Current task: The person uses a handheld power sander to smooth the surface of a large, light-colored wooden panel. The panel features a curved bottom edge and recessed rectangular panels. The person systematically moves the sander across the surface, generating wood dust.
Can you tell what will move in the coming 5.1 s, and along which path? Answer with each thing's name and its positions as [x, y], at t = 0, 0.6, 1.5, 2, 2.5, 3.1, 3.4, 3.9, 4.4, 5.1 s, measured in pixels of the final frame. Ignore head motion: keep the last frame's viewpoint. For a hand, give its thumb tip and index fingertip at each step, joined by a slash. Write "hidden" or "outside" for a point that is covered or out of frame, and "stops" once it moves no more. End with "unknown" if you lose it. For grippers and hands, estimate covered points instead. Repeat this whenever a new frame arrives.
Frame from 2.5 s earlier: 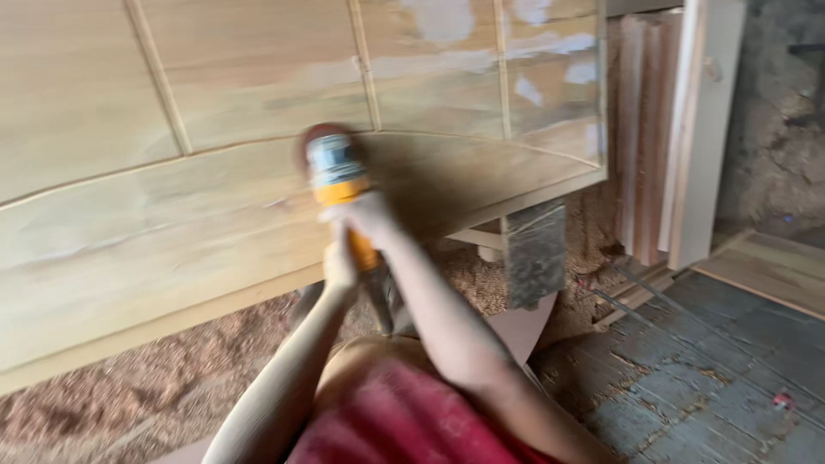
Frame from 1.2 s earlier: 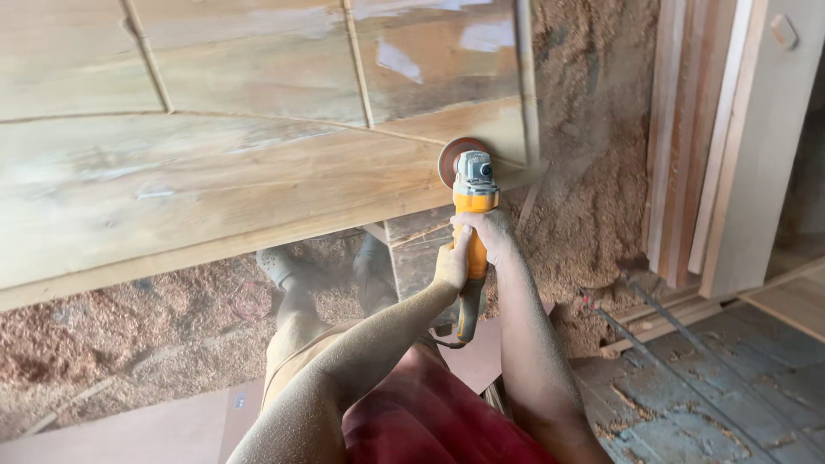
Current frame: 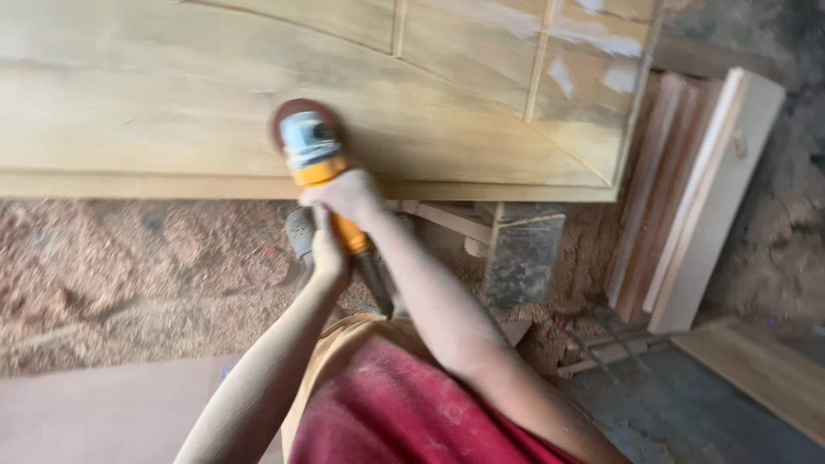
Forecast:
orange handheld power sander: [326, 183] [478, 205] [525, 200] [435, 173] [456, 199] [478, 200] [439, 190] [341, 164] [385, 188] [335, 205]
left hand: [314, 208]/[343, 204] [466, 220]/[483, 233] [517, 208]/[515, 231] [426, 186]/[438, 212] [447, 215]/[462, 231] [468, 212]/[474, 231] [428, 200]/[439, 224] [328, 181]/[362, 197] [374, 202]/[400, 229] [330, 228]/[350, 220]
right hand: [305, 203]/[318, 197] [471, 217]/[473, 208] [512, 196]/[512, 192] [417, 173]/[422, 168] [443, 209]/[450, 202] [461, 201]/[463, 199] [419, 189]/[423, 188] [315, 175]/[324, 166] [362, 197]/[370, 191] [320, 221]/[326, 206]

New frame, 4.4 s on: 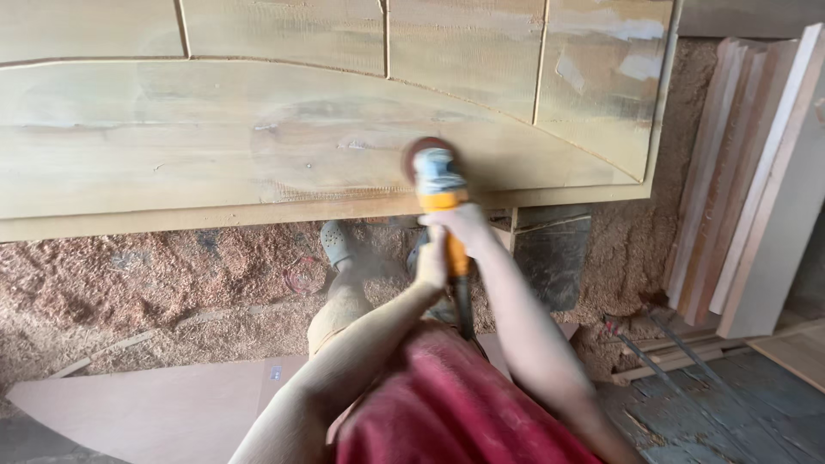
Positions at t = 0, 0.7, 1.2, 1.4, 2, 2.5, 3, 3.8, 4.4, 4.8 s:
orange handheld power sander: [446, 211] [399, 229] [551, 253] [599, 243] [547, 222] [473, 219] [351, 221] [374, 224] [536, 251] [526, 233]
left hand: [435, 225]/[459, 249] [393, 249]/[410, 239] [539, 265]/[551, 280] [593, 253]/[584, 271] [540, 233]/[540, 249] [467, 231]/[480, 251] [338, 240]/[373, 243] [362, 244]/[385, 237] [528, 263]/[529, 281] [519, 241]/[518, 249]
right hand: [426, 222]/[433, 215] [389, 247]/[393, 232] [542, 262]/[540, 249] [591, 244]/[587, 239] [532, 224]/[531, 221] [455, 225]/[458, 218] [328, 237]/[334, 226] [356, 244]/[362, 228] [523, 257]/[524, 248] [514, 231]/[513, 224]

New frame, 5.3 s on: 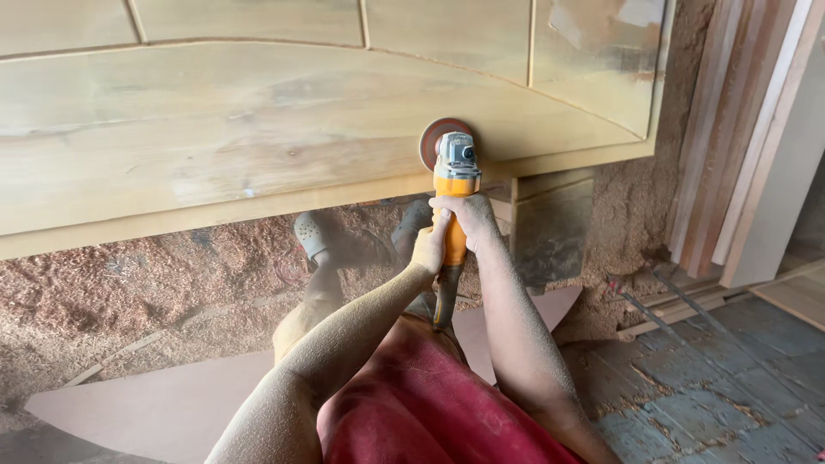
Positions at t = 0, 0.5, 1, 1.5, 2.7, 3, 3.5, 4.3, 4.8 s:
orange handheld power sander: [455, 200] [366, 186] [496, 178] [539, 171] [401, 187] [449, 180] [466, 185] [485, 192] [412, 164]
left hand: [443, 210]/[460, 226] [351, 205]/[382, 200] [486, 189]/[500, 219] [545, 178]/[532, 199] [406, 202]/[424, 206] [441, 194]/[449, 211] [461, 197]/[471, 215] [483, 204]/[486, 228] [408, 176]/[425, 197]
right hand: [435, 201]/[438, 198] [345, 202]/[350, 189] [508, 159]/[494, 162] [554, 145]/[535, 158] [390, 165]/[394, 182] [452, 158]/[445, 173] [469, 163]/[459, 183] [496, 170]/[484, 187] [413, 138]/[407, 155]

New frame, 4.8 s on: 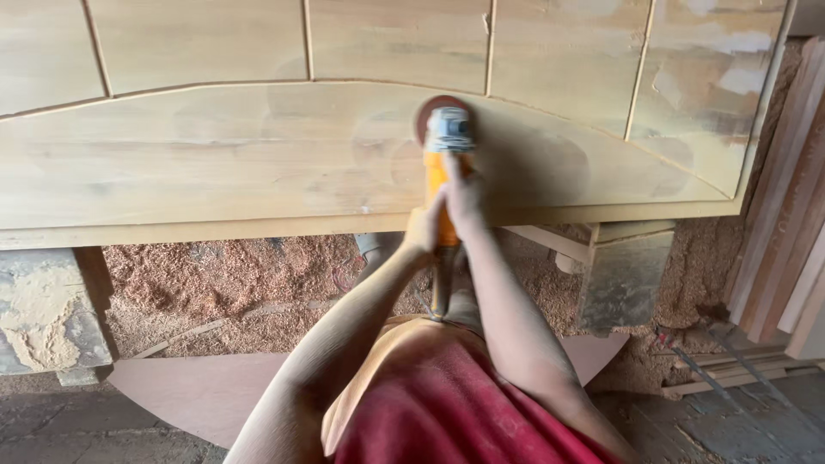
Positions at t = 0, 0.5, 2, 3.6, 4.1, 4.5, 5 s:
orange handheld power sander: [446, 178] [371, 201] [392, 175] [367, 171] [326, 192] [290, 192] [332, 194]
left hand: [441, 189]/[455, 210] [371, 216]/[399, 211] [386, 187]/[406, 201] [360, 190]/[384, 199] [319, 205]/[349, 211] [289, 206]/[322, 205] [325, 208]/[354, 211]
right hand: [448, 154]/[442, 169] [354, 192]/[368, 208] [387, 153]/[389, 157] [358, 154]/[363, 161] [301, 173]/[312, 185] [273, 180]/[299, 197] [310, 179]/[324, 194]

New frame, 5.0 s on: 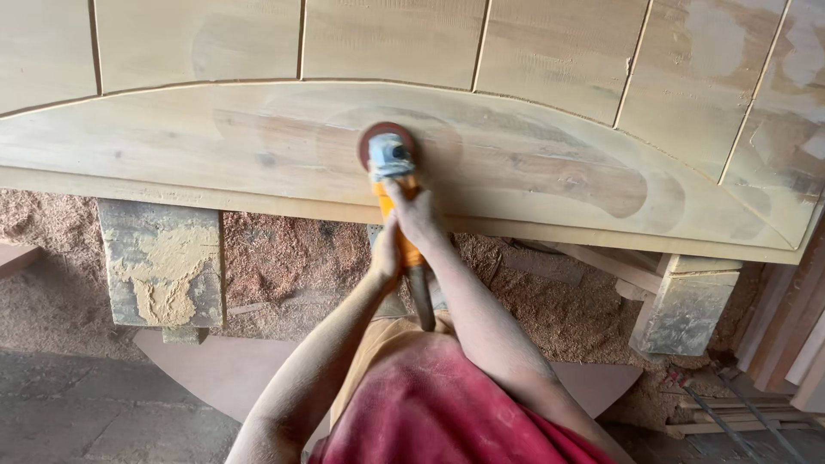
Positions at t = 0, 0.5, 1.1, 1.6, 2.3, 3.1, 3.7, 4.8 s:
orange handheld power sander: [398, 200] [463, 185] [369, 154] [631, 180] [462, 116] [522, 152] [426, 145] [537, 166]
left hand: [390, 213]/[413, 219] [463, 209]/[466, 199] [365, 176]/[389, 164] [633, 187]/[613, 207] [456, 131]/[474, 144] [520, 161]/[519, 187] [426, 165]/[449, 166] [533, 176]/[529, 201]
right hand: [385, 183]/[389, 199] [463, 183]/[466, 161] [354, 145]/[379, 172] [655, 156]/[629, 163] [464, 87]/[460, 107] [536, 128]/[522, 147] [422, 124]/[429, 134] [551, 146]/[534, 162]

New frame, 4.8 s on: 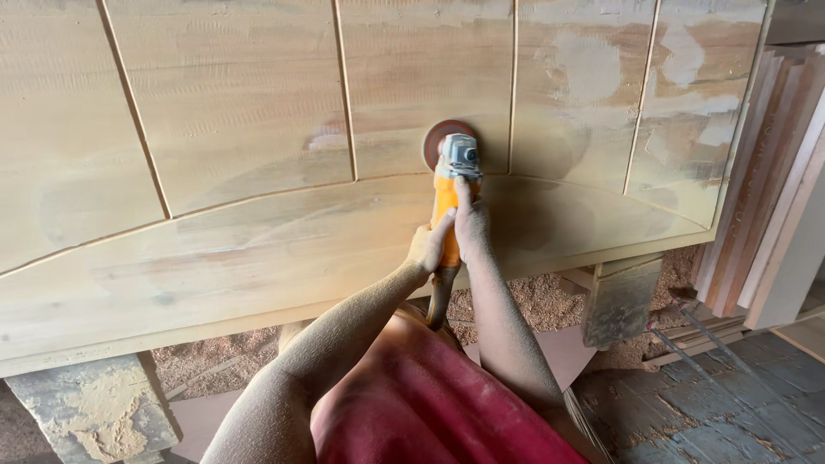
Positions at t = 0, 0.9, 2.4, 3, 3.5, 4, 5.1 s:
orange handheld power sander: [454, 198] [521, 177] [491, 152] [443, 127] [311, 117] [447, 116] [397, 83]
left hand: [449, 212]/[454, 230] [517, 188]/[511, 211] [491, 167]/[494, 187] [441, 138]/[452, 167] [309, 140]/[340, 139] [448, 132]/[470, 148] [396, 94]/[418, 128]
right hand: [460, 181]/[452, 192] [531, 153]/[516, 164] [496, 145]/[489, 128] [451, 96]/[442, 111] [290, 95]/[307, 108] [443, 91]/[445, 112] [394, 45]/[394, 67]

